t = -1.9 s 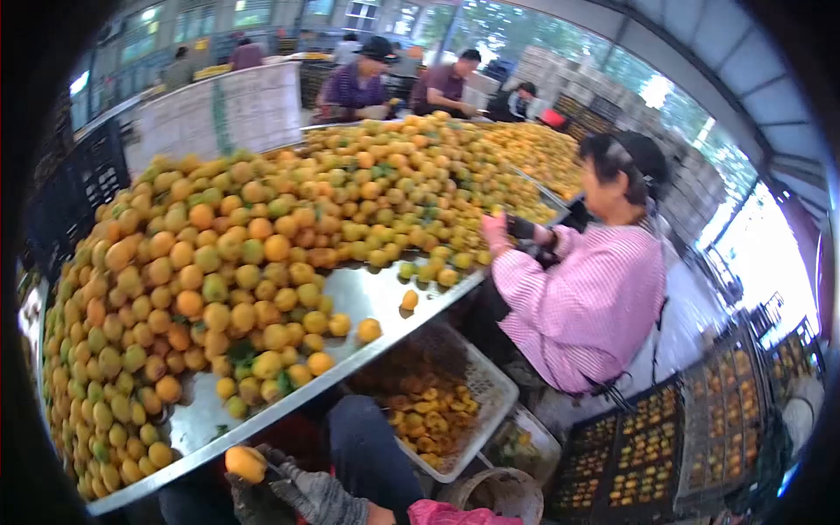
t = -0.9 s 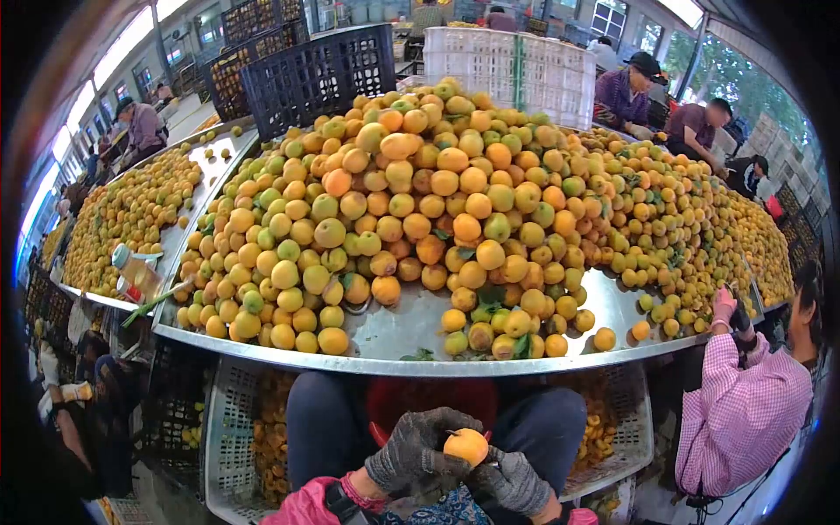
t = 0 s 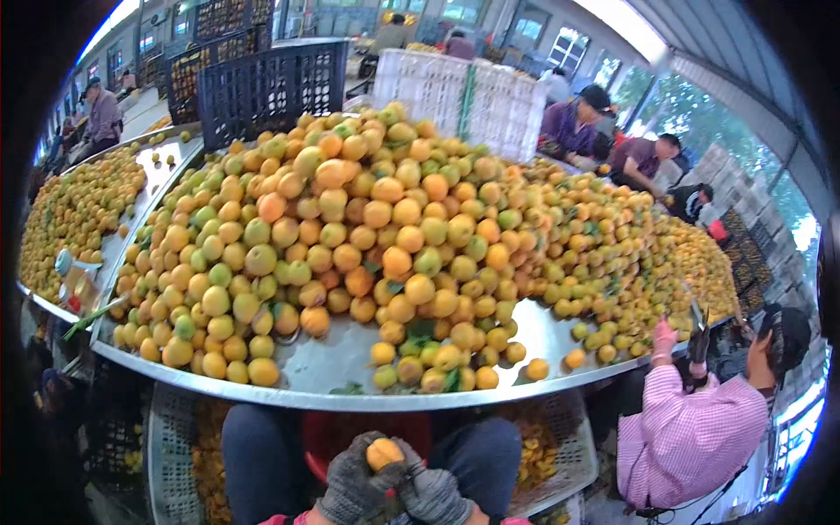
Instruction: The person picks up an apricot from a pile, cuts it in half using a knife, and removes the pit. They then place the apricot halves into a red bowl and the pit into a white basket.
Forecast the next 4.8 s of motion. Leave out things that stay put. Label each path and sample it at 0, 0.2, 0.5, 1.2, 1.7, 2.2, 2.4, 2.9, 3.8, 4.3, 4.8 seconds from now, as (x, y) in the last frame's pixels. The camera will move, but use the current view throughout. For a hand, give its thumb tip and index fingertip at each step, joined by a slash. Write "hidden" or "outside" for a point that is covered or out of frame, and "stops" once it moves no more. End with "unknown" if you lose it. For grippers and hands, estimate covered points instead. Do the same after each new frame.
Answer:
curved paring knife: (397, 469) (392, 466) (386, 462) (414, 438) (420, 417) (415, 425) (409, 410) (399, 420) (421, 398) (402, 452) (368, 480)
orange apricot: (385, 455) (383, 456) (380, 455) (356, 464) (363, 490) (384, 499) (389, 499) (386, 499) (385, 473) (379, 468) (340, 493)
left hand: (408, 470)/(386, 439) (400, 471)/(388, 445) (395, 468)/(386, 443) (360, 467)/(367, 445) (361, 483)/(372, 463) (401, 512)/(391, 475) (402, 513)/(391, 475) (393, 488)/(396, 475) (391, 480)/(391, 464) (392, 482)/(391, 458) (352, 517)/(353, 480)
right hand: (390, 479)/(404, 438) (392, 477)/(402, 438) (392, 472)/(397, 433) (406, 457)/(400, 447) (404, 436)/(392, 428) (389, 436)/(382, 430) (392, 420)/(381, 426) (377, 432)/(372, 430) (420, 392)/(404, 408) (390, 450)/(389, 440) (362, 486)/(357, 466)

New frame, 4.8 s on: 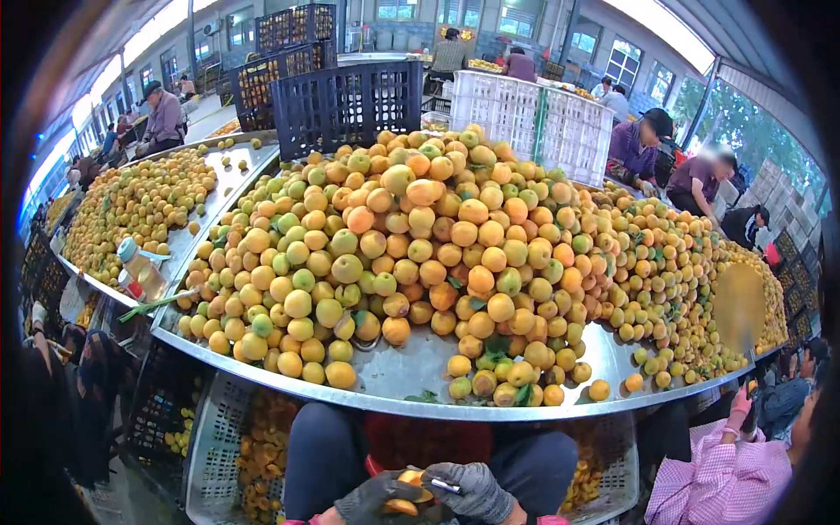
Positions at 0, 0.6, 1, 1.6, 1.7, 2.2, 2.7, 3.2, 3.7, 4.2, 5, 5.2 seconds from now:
curved paring knife: (436, 482) (461, 436) (499, 448) (555, 461) (564, 462) (534, 457) (483, 497) (476, 504) (465, 509) (458, 513) hidden hidden
orange apricot: (480, 280) (480, 280) (480, 280) (469, 287) (467, 288) (455, 423) (451, 481) (448, 489) (445, 497) (436, 493) (445, 487) (442, 485)
left hand: (415, 515)/(422, 481) (288, 399)/(275, 369) (476, 291)/(458, 267) unknown
right hand: (430, 488)/(427, 468) (445, 456)/(450, 447) (583, 487)/(584, 480) unknown

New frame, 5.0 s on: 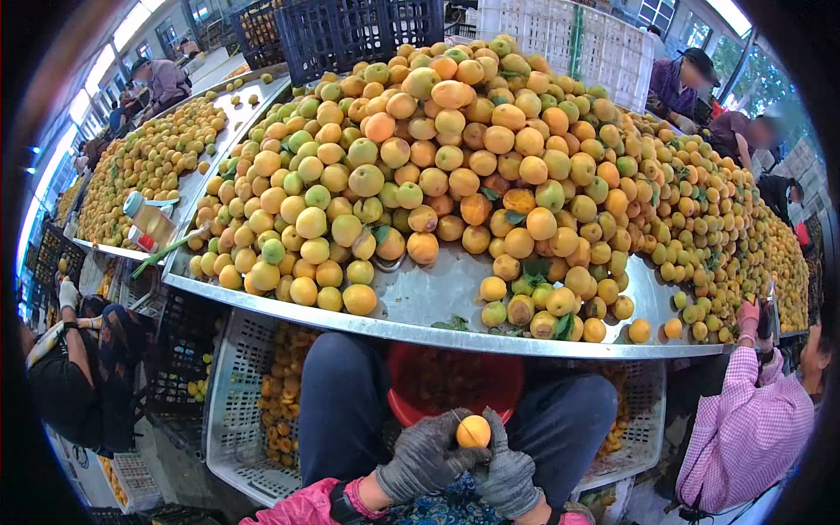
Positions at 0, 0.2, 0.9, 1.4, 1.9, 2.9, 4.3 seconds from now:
curved paring knife: hidden hidden (471, 428) (479, 441) (489, 421) (504, 409) (484, 415)
orange apricot: (472, 432) (469, 429) (462, 422) (461, 446) (463, 417) (477, 417) (456, 417)
left hand: (483, 450)/(472, 416) (479, 447)/(467, 411) (467, 430)/(462, 408) (457, 431)/(471, 436) (463, 436)/(454, 409) (379, 441)/(388, 436) (439, 393)/(465, 409)
right hand: (462, 459)/(491, 411) (458, 455)/(488, 406) (461, 445)/(473, 402) (460, 465)/(467, 420) (463, 425)/(465, 411) (502, 423)/(455, 403) (452, 426)/(445, 425)

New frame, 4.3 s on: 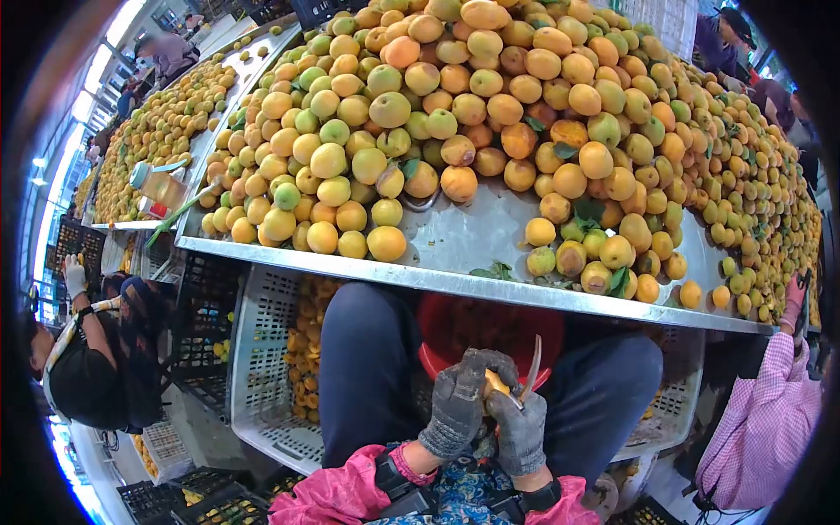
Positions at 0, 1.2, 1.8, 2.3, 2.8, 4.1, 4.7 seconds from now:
curved paring knife: (528, 383) (496, 429) (499, 377) (500, 338) (551, 344) (545, 394) (536, 392)
orange apricot: (496, 386) (465, 401) hidden hidden hidden hidden hidden
yellow-green apricot: (328, 160) (328, 160) (328, 160) (322, 165) (453, 257) (524, 385) (520, 383)
left hand: (478, 358)/(507, 376) (447, 371)/(464, 370) (295, 189)/(280, 160) (314, 177)/(305, 145) (444, 277)/(441, 248) (536, 417)/(537, 358) (496, 400)/(519, 377)
right hand: (491, 395)/(482, 393) (472, 433)/(484, 410) (491, 392)/(492, 360) (511, 378)/(512, 342) (541, 378)/(529, 359) (540, 426)/(541, 401) (515, 417)/(524, 396)

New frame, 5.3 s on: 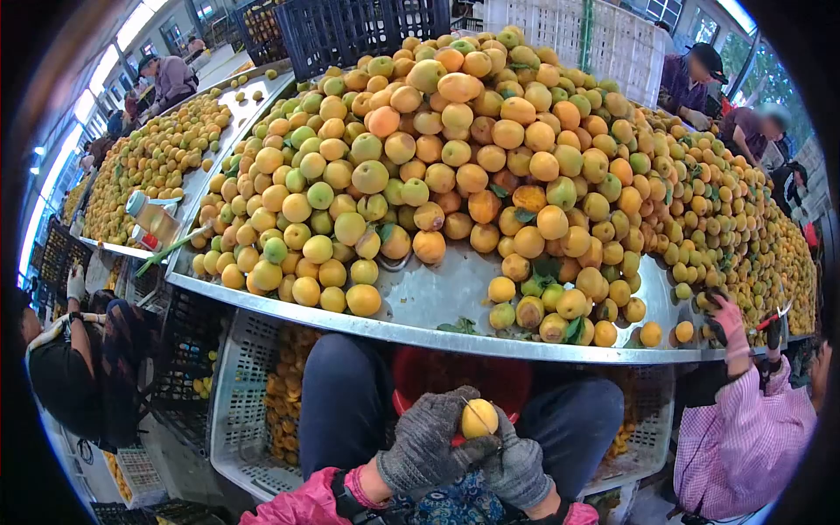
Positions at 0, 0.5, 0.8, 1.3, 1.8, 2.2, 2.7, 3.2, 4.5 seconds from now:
curved paring knife: (488, 428) (498, 412) (475, 453) (454, 444) (458, 429) (487, 415) (457, 445) (524, 441) (248, 307)
yellow-green apricot: (479, 420) (463, 420) (458, 441) (445, 430) (446, 421) (442, 418) (449, 434) (438, 424) (299, 426)
left hand: (489, 442)/(475, 394) (466, 434)/(466, 399) (454, 436)/(458, 430) (435, 399)/(450, 422) (437, 422)/(436, 396) (427, 402)/(448, 404) (417, 408)/(452, 418) (416, 396)/(448, 409) (276, 396)/(295, 380)
right hand: (475, 445)/(496, 401) (482, 444)/(494, 402) (452, 464)/(457, 420) (443, 450)/(449, 411) (432, 431)/(447, 404) (461, 434)/(471, 419) (437, 457)/(442, 453) (506, 451)/(489, 444) (240, 327)/(247, 350)

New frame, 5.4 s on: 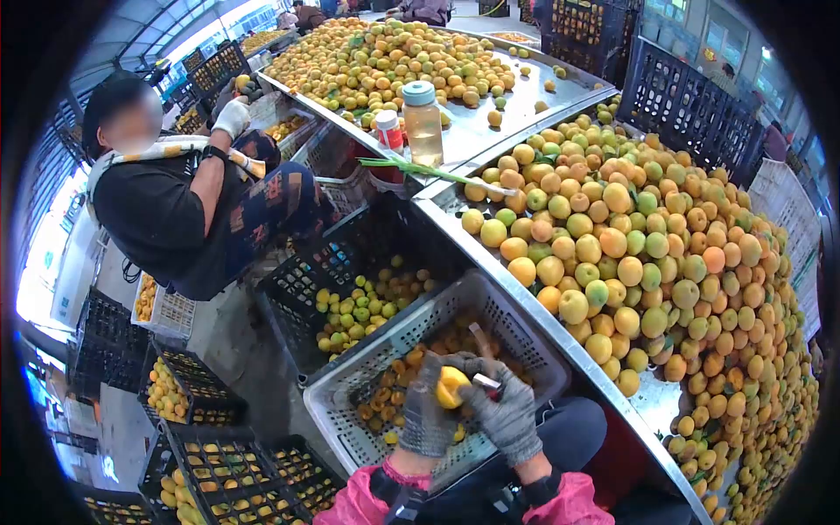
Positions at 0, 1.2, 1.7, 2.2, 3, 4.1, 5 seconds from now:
curved paring knife: (487, 364) (626, 509) (644, 507) (646, 499) (631, 510) (689, 504) (686, 507)
yellow-green apricot: (451, 387) (607, 502) (625, 515) (618, 510) (610, 505) outside (605, 509)
left hand: (425, 356)/(457, 356) (598, 515)/(612, 504) (635, 515)/(639, 507) (556, 473)/(545, 446) (613, 504)/(612, 493) (607, 524)/(607, 520) (615, 508)/(608, 505)
right hand: (469, 380)/(476, 362) (620, 505)/(618, 501) (646, 505)/(628, 507) (639, 498)/(616, 510) (619, 505)/(613, 501) (680, 497)/(666, 497) (670, 497)/(666, 495)

